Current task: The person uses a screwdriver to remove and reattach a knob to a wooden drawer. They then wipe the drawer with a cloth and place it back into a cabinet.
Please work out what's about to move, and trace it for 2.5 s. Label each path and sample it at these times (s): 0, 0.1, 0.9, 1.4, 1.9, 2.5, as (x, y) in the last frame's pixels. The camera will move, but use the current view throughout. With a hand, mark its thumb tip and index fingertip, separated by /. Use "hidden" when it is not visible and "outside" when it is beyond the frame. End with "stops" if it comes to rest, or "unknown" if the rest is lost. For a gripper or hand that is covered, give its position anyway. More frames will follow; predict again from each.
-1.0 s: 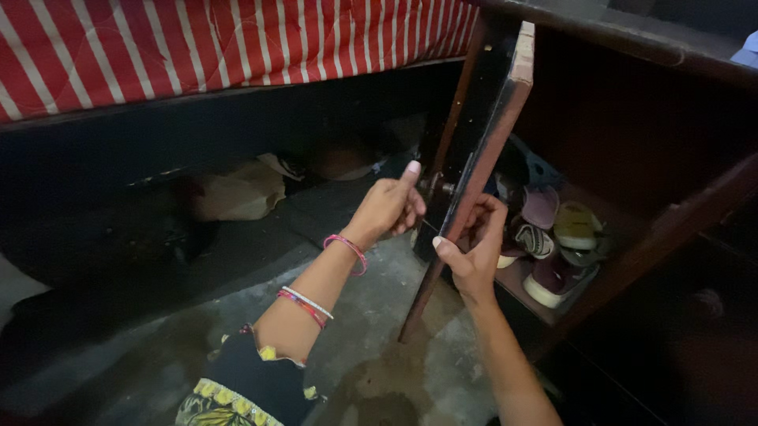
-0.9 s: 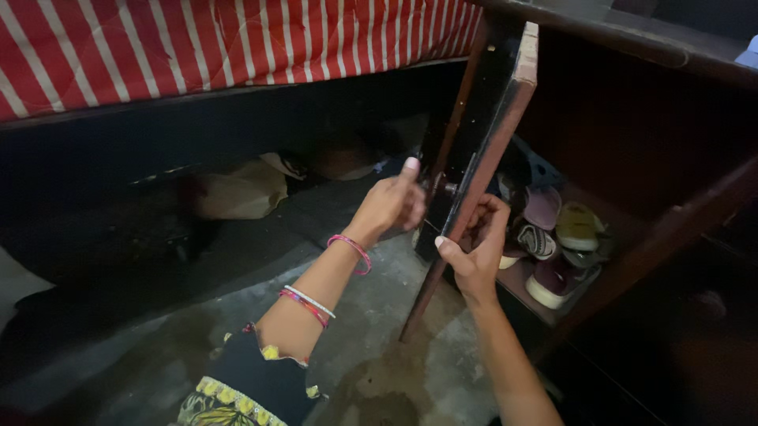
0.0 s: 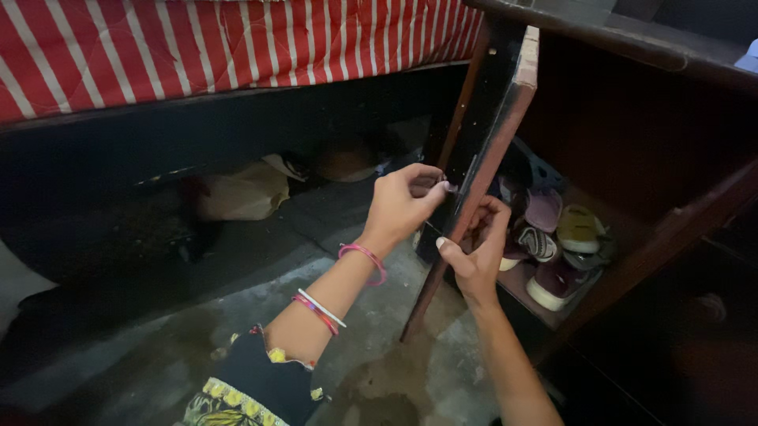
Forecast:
left hand: (445, 184)/(440, 173) (441, 184)/(438, 173) (444, 177)/(441, 174) (438, 179)/(443, 178) (437, 194)/(444, 164) (438, 202)/(445, 168)
right hand: (443, 240)/(476, 200) (444, 239)/(477, 199) (443, 239)/(477, 199) (443, 239)/(477, 199) (452, 236)/(482, 192) (474, 199)/(470, 194)

